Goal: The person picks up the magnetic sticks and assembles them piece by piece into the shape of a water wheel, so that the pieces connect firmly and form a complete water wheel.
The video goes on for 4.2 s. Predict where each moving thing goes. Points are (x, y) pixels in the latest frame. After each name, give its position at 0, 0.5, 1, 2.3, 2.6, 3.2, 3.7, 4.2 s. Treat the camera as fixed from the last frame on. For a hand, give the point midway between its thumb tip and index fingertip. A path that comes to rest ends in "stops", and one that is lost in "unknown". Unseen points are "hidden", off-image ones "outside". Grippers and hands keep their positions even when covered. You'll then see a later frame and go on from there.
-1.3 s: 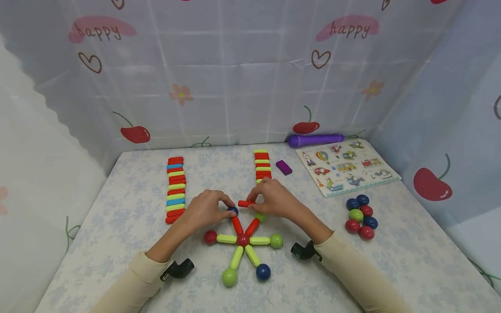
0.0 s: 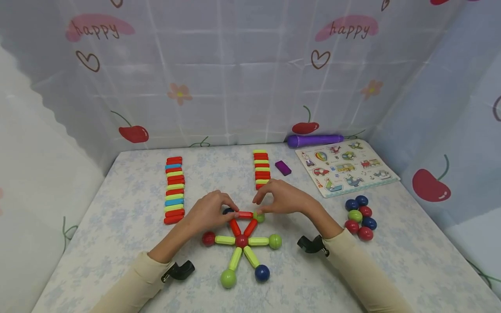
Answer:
red magnetic stick: (244, 215) (241, 213) (233, 215) (225, 223) (225, 223) (222, 228) (219, 231) (219, 234)
red magnetic stick: (261, 187) (261, 187) (263, 187) (252, 202) (249, 208) (247, 211) (245, 213) (242, 214)
right hand: (259, 210) (259, 212) (267, 190) (258, 204) (255, 209) (253, 211) (258, 217) (255, 212)

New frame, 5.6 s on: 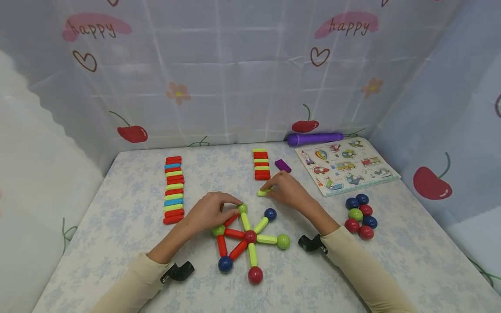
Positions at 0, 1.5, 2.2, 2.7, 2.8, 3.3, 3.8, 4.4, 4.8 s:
red magnetic stick: (222, 246) (227, 265) (232, 265) (233, 262) (232, 262) (240, 266) (240, 267) (241, 270) (243, 277)
red magnetic stick: (231, 220) (224, 234) (223, 235) (221, 234) (220, 235) (218, 244) (219, 245) (217, 250) (217, 259)
yellow-green magnetic stick: (265, 193) (245, 211) (242, 213) (240, 212) (239, 211) (228, 215) (226, 220) (223, 223) (220, 229)
red magnetic stick: (262, 177) (262, 177) (262, 177) (262, 178) (262, 178) (265, 184) (254, 195) (247, 207) (244, 212)
left hand: (243, 210) (242, 215) (240, 217) (238, 215) (237, 215) (229, 218) (240, 208) (237, 211) (239, 213)
right hand: (266, 194) (254, 214) (254, 210) (259, 189) (264, 183) (270, 187) (259, 197) (252, 208) (251, 212)

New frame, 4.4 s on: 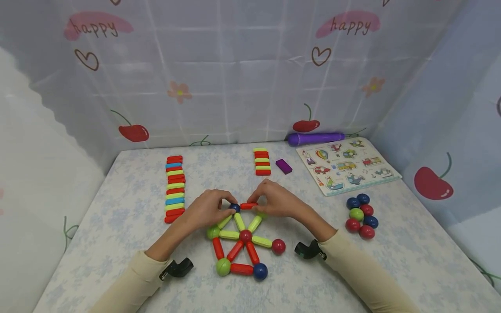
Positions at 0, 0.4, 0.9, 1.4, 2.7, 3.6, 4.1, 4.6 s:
red magnetic stick: (242, 270) (244, 276) (250, 272) (257, 265) (272, 256) (272, 257) (273, 252) (277, 239)
red magnetic stick: (218, 249) (218, 258) (221, 259) (227, 259) (243, 266) (245, 275) (249, 275) (264, 268)
yellow-green magnetic stick: (224, 222) (221, 228) (220, 230) (219, 231) (222, 243) (219, 257) (221, 261) (232, 267)
red magnetic stick: (248, 206) (245, 211) (243, 210) (240, 210) (231, 218) (221, 230) (218, 233) (220, 238)
red magnetic stick: (263, 172) (263, 172) (263, 172) (263, 172) (258, 198) (246, 211) (243, 213) (237, 214)
left hand: (238, 210) (240, 213) (240, 213) (237, 214) (243, 209) (241, 215) (238, 217) (234, 220)
right hand: (253, 207) (252, 212) (256, 212) (252, 206) (264, 200) (259, 215) (257, 215) (255, 198)

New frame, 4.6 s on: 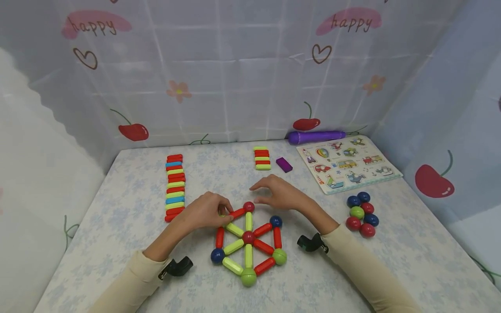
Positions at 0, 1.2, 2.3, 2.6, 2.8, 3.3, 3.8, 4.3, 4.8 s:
magnetic wheel assembly: (248, 237) (248, 238) (243, 241) stops
red magnetic stick: (277, 237) (277, 236) (271, 235) (269, 233) (267, 232) (266, 230) stops
red magnetic stick: (264, 267) (266, 265) (265, 265) (264, 265) (264, 264) (267, 260) (271, 257) stops
yellow-green magnetic stick: (233, 266) (234, 268) (235, 274) (234, 277) (234, 278) (240, 278) (246, 279) stops
red magnetic stick: (220, 237) (220, 240) (215, 250) (212, 253) (211, 255) (213, 258) (216, 263) stops
red magnetic stick: (237, 213) (235, 214) (225, 225) (220, 229) (217, 231) (216, 231) (216, 233) stops
yellow-green magnetic stick: (263, 167) (264, 174) (250, 210) (247, 209) (245, 210) (243, 213) (240, 213) stops
left hand: (234, 219) (238, 215) (243, 213) (245, 213) (243, 213) (241, 216) (238, 217) (245, 216) (246, 219)
right hand: (255, 197) (268, 178) (255, 213) (252, 212) (258, 217) (258, 218) (255, 216) stops

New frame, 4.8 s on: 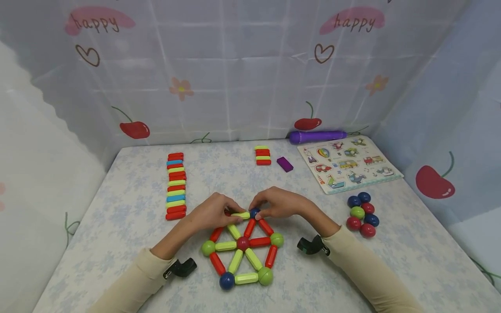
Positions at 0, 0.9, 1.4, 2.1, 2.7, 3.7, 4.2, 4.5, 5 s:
red magnetic ball: (354, 224) (354, 224) (355, 222) (350, 221) (279, 211) (273, 216) (271, 213) (263, 210) (253, 213)
red magnetic stick: (175, 216) (175, 216) (175, 216) (175, 216) hidden (206, 209) (245, 226) stops
left hand: (247, 218) (243, 212) (243, 212) (243, 212) (212, 203) (210, 211) (249, 228) (249, 228) (237, 225)
right hand: (255, 215) (327, 201) (353, 226) (348, 222) (280, 212) (273, 216) (271, 214) (263, 211) (254, 213)

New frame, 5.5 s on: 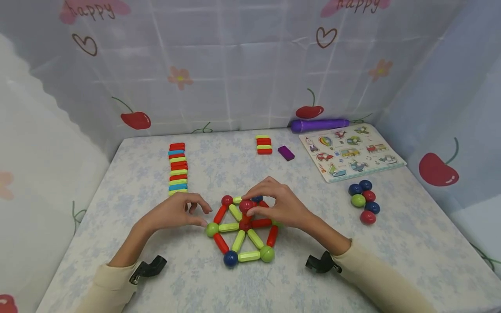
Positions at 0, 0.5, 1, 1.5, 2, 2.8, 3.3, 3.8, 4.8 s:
red magnetic stick: (178, 198) (178, 198) (179, 197) (183, 198) (222, 206) (225, 206) stops
yellow-green magnetic stick: (178, 191) (178, 191) (178, 191) (178, 191) (178, 191) (179, 192) (180, 192) (201, 205) (210, 222)
left hand: (211, 219) (212, 228) (191, 204) (185, 201) (223, 210) (184, 195) (183, 196) (202, 206) (211, 221)
right hand: (247, 206) (246, 207) (247, 208) (247, 208) (246, 208) (246, 208) (246, 208) (246, 208) (265, 196)

